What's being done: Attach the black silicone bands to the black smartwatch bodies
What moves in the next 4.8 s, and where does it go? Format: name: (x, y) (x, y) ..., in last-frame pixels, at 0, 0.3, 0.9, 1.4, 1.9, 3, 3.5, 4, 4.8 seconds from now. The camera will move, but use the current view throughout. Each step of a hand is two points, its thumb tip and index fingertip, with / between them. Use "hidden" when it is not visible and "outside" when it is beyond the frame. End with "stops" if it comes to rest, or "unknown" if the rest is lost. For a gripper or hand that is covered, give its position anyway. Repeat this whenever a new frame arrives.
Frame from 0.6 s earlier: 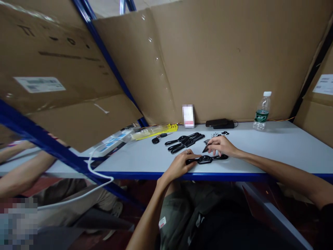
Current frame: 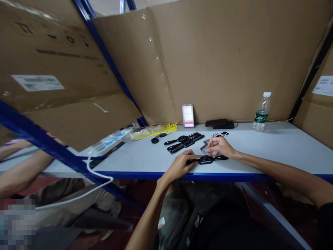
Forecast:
small silver metal plate: (204, 149) (205, 150) (204, 151) (205, 157) stops
small black cover piece: hidden hidden hidden hidden hidden hidden (208, 145) (208, 145) (207, 153)
right hand: (206, 151)/(209, 147) (208, 153)/(205, 146) (205, 153)/(205, 149) (207, 156)/(207, 153) (207, 157)/(205, 155) (209, 145)/(208, 148) (217, 141)/(209, 138) (218, 142)/(217, 141) (207, 151)/(205, 150)

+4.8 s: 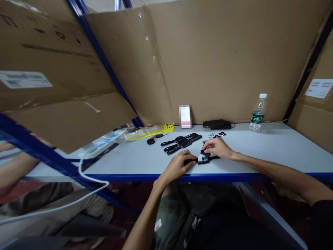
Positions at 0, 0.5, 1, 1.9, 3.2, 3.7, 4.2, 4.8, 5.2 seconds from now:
small silver screw: hidden hidden hidden (221, 134) (202, 155) (201, 155) (202, 155) hidden hidden
right hand: (205, 152)/(202, 151) (204, 154)/(199, 157) (207, 144)/(203, 146) (222, 135)/(222, 135) (201, 155)/(202, 156) (201, 155)/(202, 157) (201, 154)/(202, 155) (203, 152)/(204, 156) (201, 154)/(205, 158)

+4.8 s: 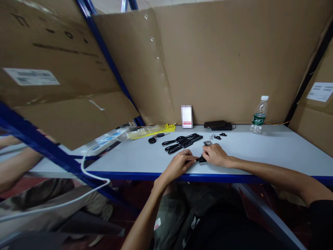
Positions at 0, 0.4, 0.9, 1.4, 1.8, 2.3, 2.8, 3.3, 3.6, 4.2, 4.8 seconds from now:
right hand: (204, 152)/(205, 156) (202, 154)/(205, 159) (200, 154)/(203, 157) (201, 152)/(201, 156) (201, 152)/(202, 156) (201, 153)/(202, 156) (204, 147)/(204, 152) (202, 151)/(202, 155) (202, 152)/(200, 156) (203, 152)/(200, 154) (211, 155)/(206, 154)

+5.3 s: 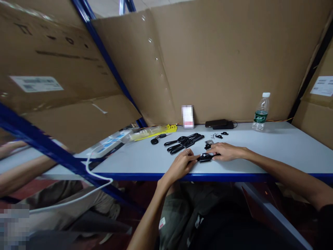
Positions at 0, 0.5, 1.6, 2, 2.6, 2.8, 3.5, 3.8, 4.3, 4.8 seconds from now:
right hand: (214, 158)/(209, 159) (213, 159)/(211, 159) (207, 156)/(203, 155) (204, 156)/(205, 155) (208, 152)/(206, 154) (207, 154)/(204, 155) (213, 160)/(208, 159) (212, 160)/(210, 159) stops

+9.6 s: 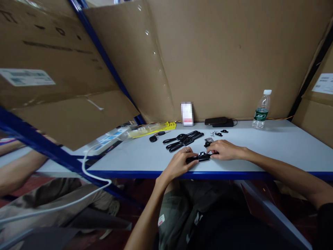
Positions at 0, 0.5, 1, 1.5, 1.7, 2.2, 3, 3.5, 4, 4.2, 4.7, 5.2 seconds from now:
black watch-shaped body with two straps: (203, 157) (203, 157) (203, 157) (203, 157) (204, 156) (203, 157) (203, 156) (203, 157) (203, 158) (202, 159) (225, 155) (240, 137)
small black cover piece: (203, 156) (203, 155) (203, 155) (203, 155) (204, 155) (203, 155) (203, 155) hidden hidden hidden (226, 154) hidden
left hand: (198, 160)/(200, 156) (199, 160)/(200, 157) (199, 160)/(200, 157) (199, 160)/(200, 158) (198, 160)/(200, 158) (197, 160)/(200, 157) (198, 158)/(200, 157) (199, 160)/(200, 157) (199, 160)/(201, 157) (199, 157)/(201, 157) (185, 151)/(185, 144) (183, 152)/(184, 144)
right hand: (212, 156)/(208, 156) (207, 160)/(210, 158) (207, 159)/(210, 159) (208, 158)/(210, 158) (213, 157)/(211, 158) (212, 154)/(211, 158) (205, 151)/(202, 149) (202, 155)/(205, 154) (201, 154)/(204, 154) (200, 156)/(203, 155) (223, 152)/(224, 154) (238, 134)/(235, 135)

